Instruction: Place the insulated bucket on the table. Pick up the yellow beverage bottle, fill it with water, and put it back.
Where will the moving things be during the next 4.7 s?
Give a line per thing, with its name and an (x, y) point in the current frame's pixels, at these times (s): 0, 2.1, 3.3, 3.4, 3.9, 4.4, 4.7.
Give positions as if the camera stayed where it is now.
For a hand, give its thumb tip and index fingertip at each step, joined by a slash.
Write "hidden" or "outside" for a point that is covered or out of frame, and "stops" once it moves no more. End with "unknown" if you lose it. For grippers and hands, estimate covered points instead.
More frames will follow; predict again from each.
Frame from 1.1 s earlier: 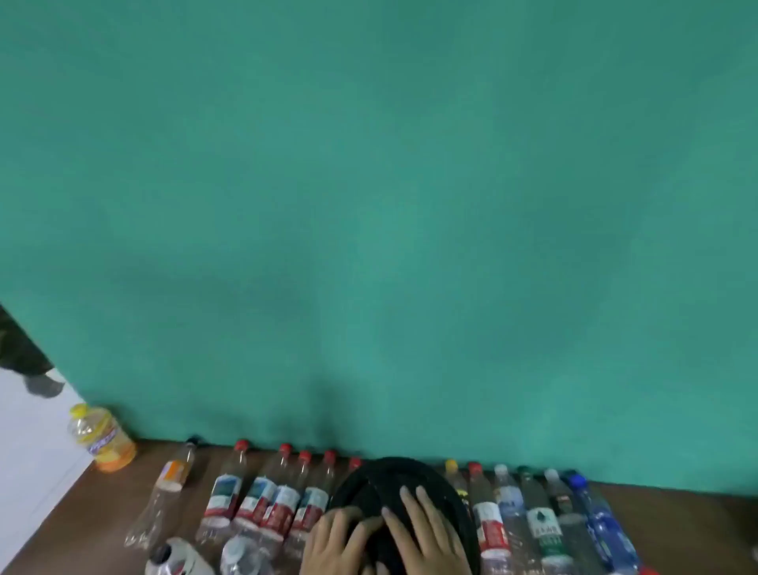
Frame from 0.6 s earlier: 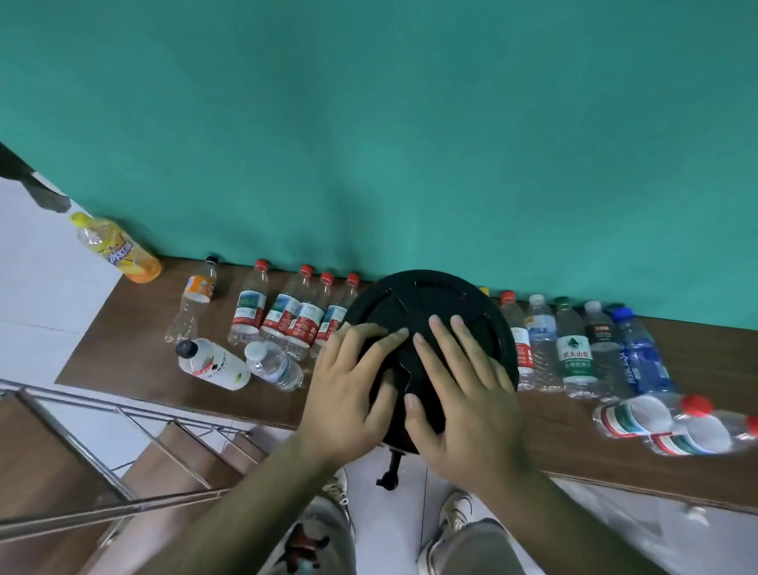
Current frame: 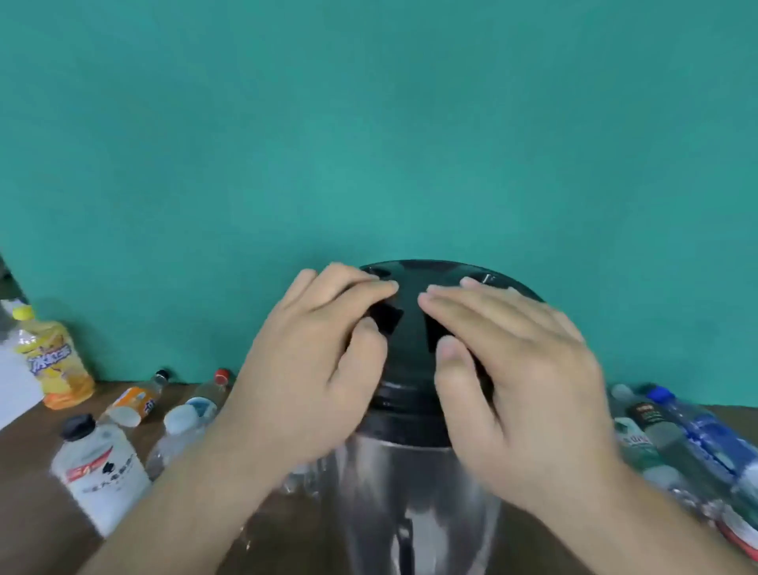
yellow beverage bottle: hidden (537, 514) outside outside outside outside outside
yellow bottle cap: hidden (511, 468) hidden hidden outside outside outside
left hand: (361, 315)/(387, 289) outside/(550, 565) outside outside outside outside outside
right hand: (455, 340)/(424, 301) (552, 572)/(560, 540) outside outside outside outside outside

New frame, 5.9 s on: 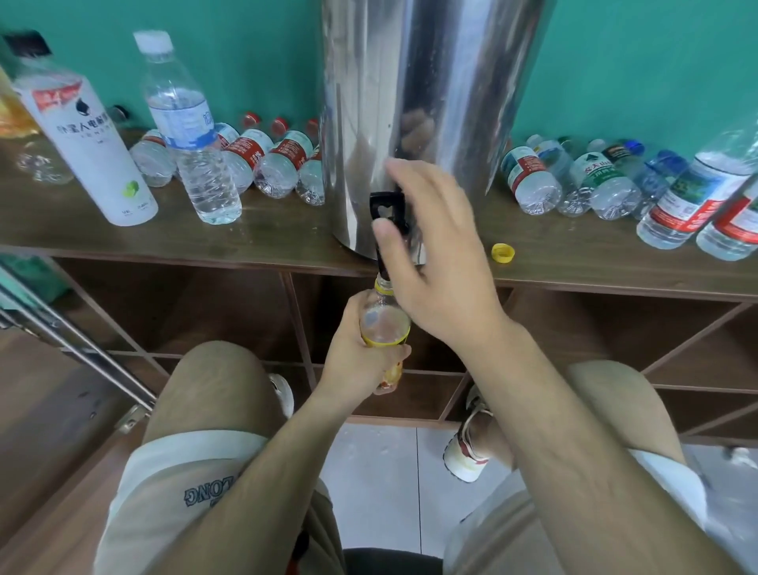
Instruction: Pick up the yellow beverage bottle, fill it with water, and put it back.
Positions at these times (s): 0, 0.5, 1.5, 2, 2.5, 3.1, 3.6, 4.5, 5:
black tap lever: (387, 207) (386, 225) (385, 256) stops
right hand: (387, 222)/(390, 177) (401, 255)/(373, 231) (381, 297)/(386, 283) (384, 302)/(390, 284) (379, 306)/(390, 288) (379, 311)/(390, 296) stops

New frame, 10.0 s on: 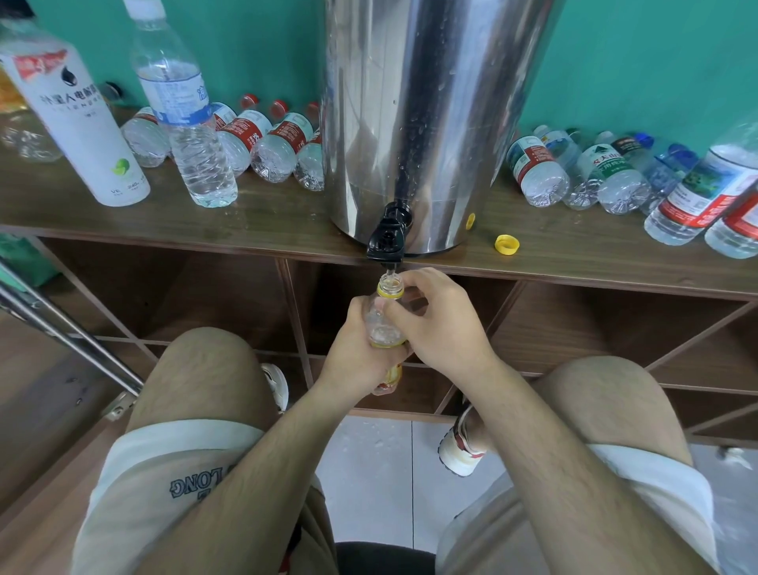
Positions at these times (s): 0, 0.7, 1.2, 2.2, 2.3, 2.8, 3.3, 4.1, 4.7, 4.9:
yellow beverage bottle: (386, 334) (386, 332) (386, 331) (383, 329) (384, 329) (385, 330) (384, 328) (384, 331) (389, 349) (394, 351)
yellow bottle cap: (507, 244) (507, 244) (507, 244) (507, 244) (507, 244) (507, 244) (494, 251) (471, 262) (419, 307) (423, 310)
black tap lever: (386, 243) (386, 243) (388, 243) (386, 242) (387, 242) (387, 240) (389, 193) stops
left hand: (416, 343)/(383, 302) (414, 339)/(382, 302) (415, 336)/(383, 297) (412, 332)/(377, 295) (411, 332)/(377, 295) (413, 332)/(378, 294) (410, 332)/(381, 295) (411, 336)/(381, 298) (411, 365)/(393, 320) (411, 370)/(398, 327)
right hand: (381, 300)/(385, 287) (414, 271)/(425, 242) (401, 258)/(396, 228) (404, 252)/(394, 225) (404, 254)/(395, 225) (404, 251)/(394, 225) (451, 195)/(440, 219) (465, 275)/(468, 243) (424, 321)/(409, 296) (431, 322)/(413, 297)

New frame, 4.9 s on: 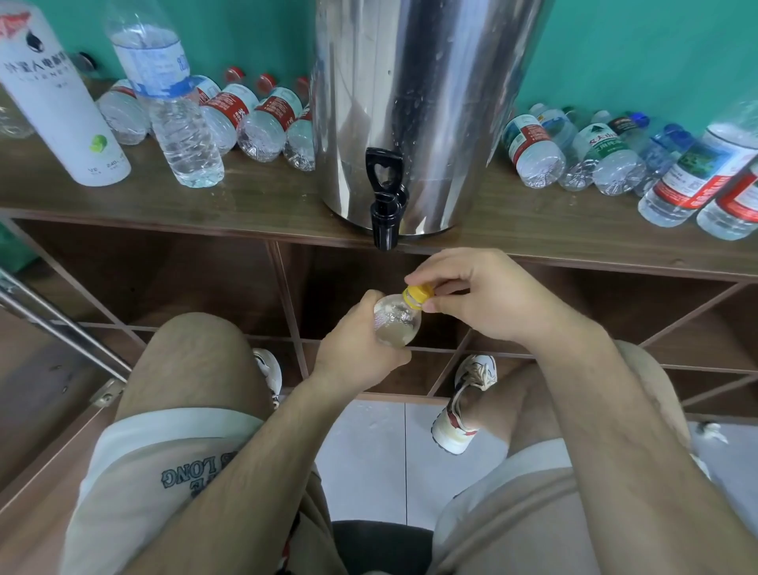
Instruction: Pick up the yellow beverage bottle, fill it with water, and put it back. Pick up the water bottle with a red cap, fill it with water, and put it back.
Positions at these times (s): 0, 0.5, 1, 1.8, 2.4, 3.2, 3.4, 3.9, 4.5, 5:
yellow beverage bottle: (388, 334) (394, 338) (399, 346) (424, 349) (572, 229) (556, 152) (540, 149) (541, 148) (589, 128) (589, 128)
yellow bottle cap: (418, 293) (424, 302) (431, 311) (482, 306) (711, 118) (615, 66) (587, 56) (585, 57) (607, 44) (607, 44)
water bottle with red label: (532, 148) (532, 148) (532, 148) (532, 148) (532, 148) (532, 148) (532, 148) (533, 162) (627, 180) (507, 170)
red bottle cap: hidden hidden hidden (509, 108) (509, 108) (509, 108) (522, 102) (565, 85) (640, 55) (533, 40)
left hand: (406, 353)/(392, 311) (414, 363)/(401, 318) (420, 376)/(414, 326) (440, 358)/(418, 324) (603, 250)/(560, 202) (602, 154)/(552, 118) (574, 157)/(529, 107) (569, 152)/(513, 103) (681, 190)/(616, 130) (551, 210)/(513, 97)
right hand: (426, 305)/(408, 280) (422, 309)/(419, 291) (435, 321)/(439, 309) (453, 283)/(494, 334) (638, 105)/(679, 173) (657, 44)/(638, 89) (568, 155)/(570, 128) (550, 180)/(578, 151) (628, 235)/(678, 209) (529, 221)/(591, 179)

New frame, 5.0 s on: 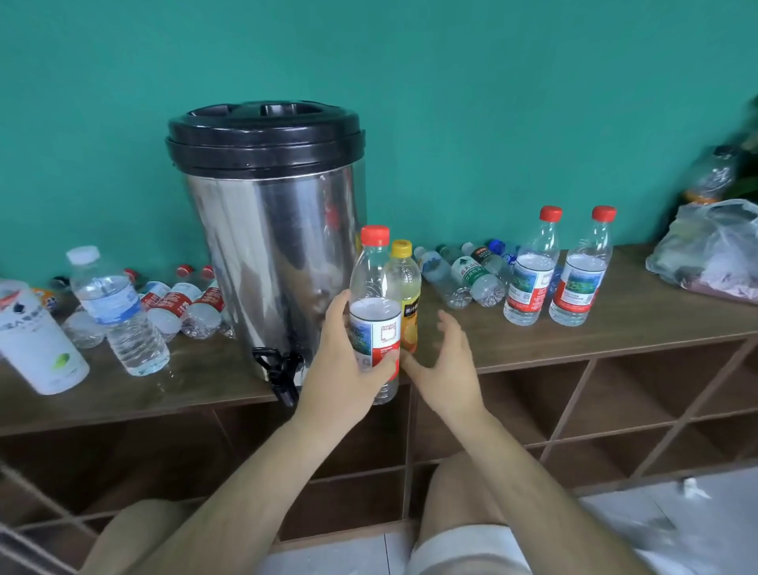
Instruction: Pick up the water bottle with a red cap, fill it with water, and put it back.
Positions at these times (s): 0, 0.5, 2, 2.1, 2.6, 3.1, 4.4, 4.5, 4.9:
yellow beverage bottle: (405, 299) (423, 262) (400, 247) stops
yellow bottle cap: (402, 249) (415, 222) (403, 205) stops
water bottle with red label: (375, 322) (403, 300) (299, 447) (276, 458) (264, 493) (287, 477) (309, 441) stops
red bottle cap: (375, 236) (411, 234) (386, 410) (375, 421) (327, 469) (371, 403) (343, 380) stops
left hand: (394, 356)/(349, 291) (416, 328)/(379, 269) (320, 487)/(317, 416) (297, 500)/(296, 432) (289, 524)/(282, 461) (307, 484)/(278, 440) (323, 450)/(300, 413) (324, 449)/(302, 412) (325, 444)/(309, 410)
right hand: (401, 355)/(440, 314) (410, 287)/(423, 285) (357, 391)/(375, 442) (347, 410)/(357, 449) (320, 477)/(317, 469) (363, 407)/(374, 396) (270, 361)/(253, 342) (275, 361)/(253, 351) (268, 409)/(257, 397)

